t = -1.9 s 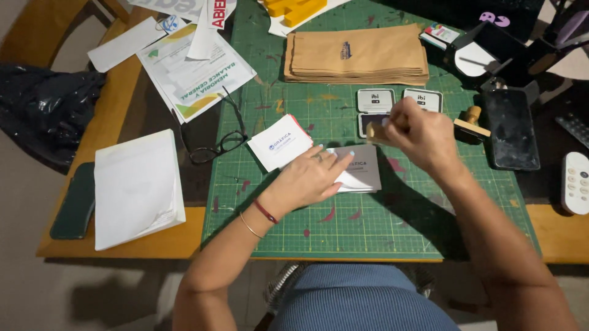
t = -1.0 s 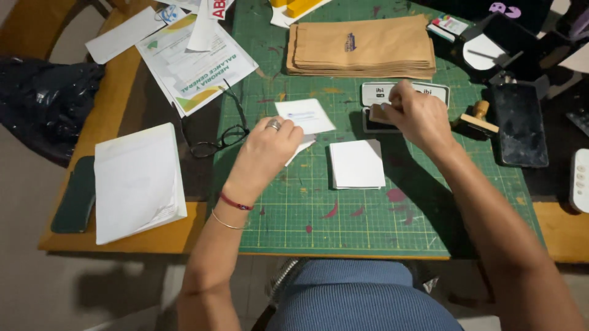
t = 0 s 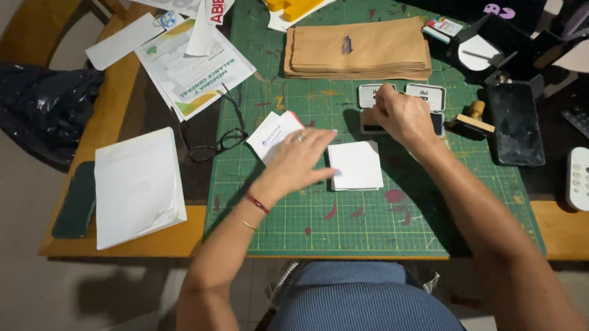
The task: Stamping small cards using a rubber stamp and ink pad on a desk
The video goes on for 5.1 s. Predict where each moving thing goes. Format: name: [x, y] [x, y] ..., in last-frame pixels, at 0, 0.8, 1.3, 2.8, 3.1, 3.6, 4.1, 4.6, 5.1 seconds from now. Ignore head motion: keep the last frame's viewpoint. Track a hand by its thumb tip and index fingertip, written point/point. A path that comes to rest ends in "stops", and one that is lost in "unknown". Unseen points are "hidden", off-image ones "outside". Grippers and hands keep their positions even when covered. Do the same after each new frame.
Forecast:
wooden rubber stamp: [378, 117] [381, 118] [361, 153] [380, 132] [385, 126] [389, 123] [394, 117] [427, 90] [423, 113]
small white card: [355, 165] [355, 165] [355, 165] [355, 165] [357, 161] [356, 158] [291, 127] [287, 138] [276, 137]
left hand: [337, 174]/[335, 137] [345, 191]/[344, 133] [343, 192]/[338, 128] [342, 179]/[345, 141] [342, 178]/[345, 155] [339, 173]/[348, 166] [273, 128]/[279, 132] [274, 151]/[265, 161] [325, 164]/[325, 135]
right hand: [376, 109]/[384, 102] [384, 111]/[391, 100] [360, 152]/[367, 138] [381, 134]/[388, 119] [388, 121]/[396, 110] [391, 117]/[401, 107] [394, 112]/[404, 102] [432, 85]/[448, 76] [421, 109]/[435, 98]

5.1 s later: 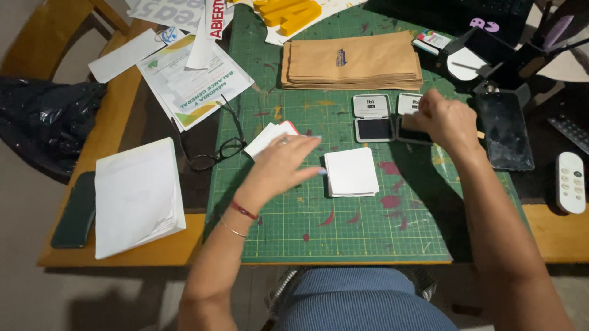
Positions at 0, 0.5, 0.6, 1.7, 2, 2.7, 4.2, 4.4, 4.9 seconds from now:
wooden rubber stamp: [416, 121] [415, 122] [415, 121] [402, 120] [358, 156] [346, 165] [381, 132] [382, 130] [390, 124]
small white card: [351, 171] [351, 171] [351, 171] [351, 171] [351, 171] [351, 171] [351, 171] [351, 171] [317, 140]
left hand: [322, 172]/[321, 143] [342, 198]/[341, 151] [342, 198]/[341, 150] [339, 198]/[335, 140] [340, 199]/[333, 137] [337, 199]/[331, 135] [341, 194]/[345, 156] [342, 193]/[345, 163] [306, 144]/[308, 136]
right hand: [414, 117]/[427, 107] [412, 115]/[425, 109] [411, 115]/[425, 108] [402, 113]/[419, 105] [356, 154]/[366, 141] [342, 165]/[353, 157] [382, 129]/[391, 117] [381, 127]/[393, 117] [393, 118]/[404, 108]

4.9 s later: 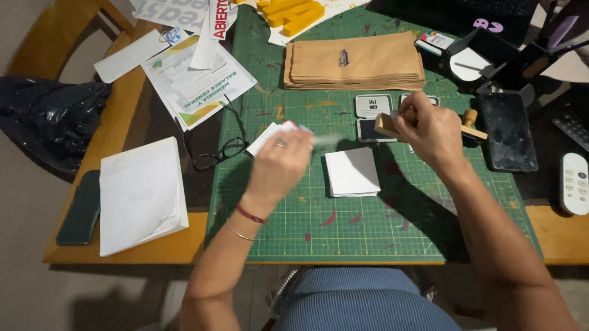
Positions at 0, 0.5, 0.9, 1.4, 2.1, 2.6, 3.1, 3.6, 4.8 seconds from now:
wooden rubber stamp: [392, 124] [395, 119] [382, 124] [375, 126] stops
small white card: [318, 140] [284, 143] [276, 145] stops
left hand: [307, 144]/[310, 136] [277, 161]/[277, 167] [338, 178]/[330, 143] [345, 195]/[342, 148] stops
right hand: [395, 118]/[406, 109] [398, 116]/[411, 107] [382, 120]/[392, 110] [375, 121]/[383, 112] stops

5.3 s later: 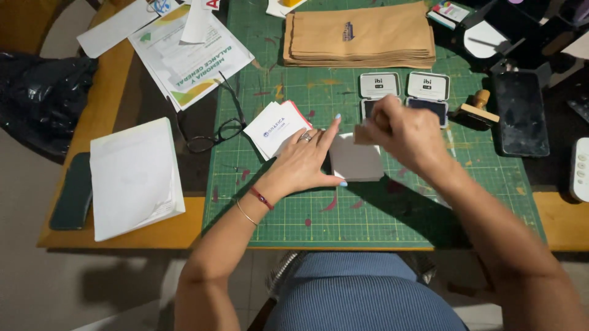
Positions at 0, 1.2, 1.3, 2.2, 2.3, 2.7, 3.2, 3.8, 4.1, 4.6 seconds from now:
wooden rubber stamp: [369, 133] [349, 153] [348, 152] [391, 118] [392, 117] [395, 115] [431, 84] [426, 104] stops
small white card: [355, 159] [355, 159] [355, 159] [355, 159] [355, 159] [359, 158] [288, 128] [285, 125] [277, 129] [277, 129]
left hand: [343, 184]/[335, 119] [343, 180]/[340, 119] [342, 178]/[341, 119] [346, 183]/[349, 148] [347, 180]/[349, 148] [340, 170]/[346, 161] [265, 139]/[271, 148] [302, 158]/[302, 124] [352, 183]/[347, 127] [349, 182]/[350, 131]
right hand: [368, 128]/[380, 114] [349, 151]/[357, 140] [350, 152]/[355, 140] [392, 111]/[402, 100] [394, 110]/[403, 100] [398, 109]/[406, 97] [438, 77]/[454, 67] [431, 93]/[443, 87] stops

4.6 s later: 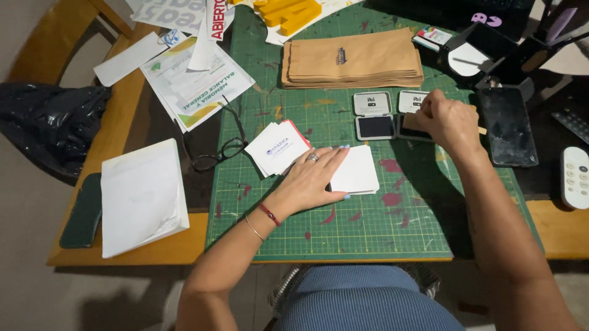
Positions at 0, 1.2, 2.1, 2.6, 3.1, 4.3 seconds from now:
wooden rubber stamp: [417, 120] [418, 121] [383, 127] [351, 162] [346, 165] [378, 138]
left hand: [347, 196]/[346, 148] [344, 195]/[341, 145] [342, 196]/[339, 142] [339, 198]/[333, 136] [340, 198]/[334, 135] [342, 192]/[343, 147]
right hand: [423, 111]/[432, 105] [420, 116]/[430, 107] [387, 128]/[396, 111] [351, 163]/[357, 151] [343, 162]/[350, 155] [379, 138]/[385, 123]

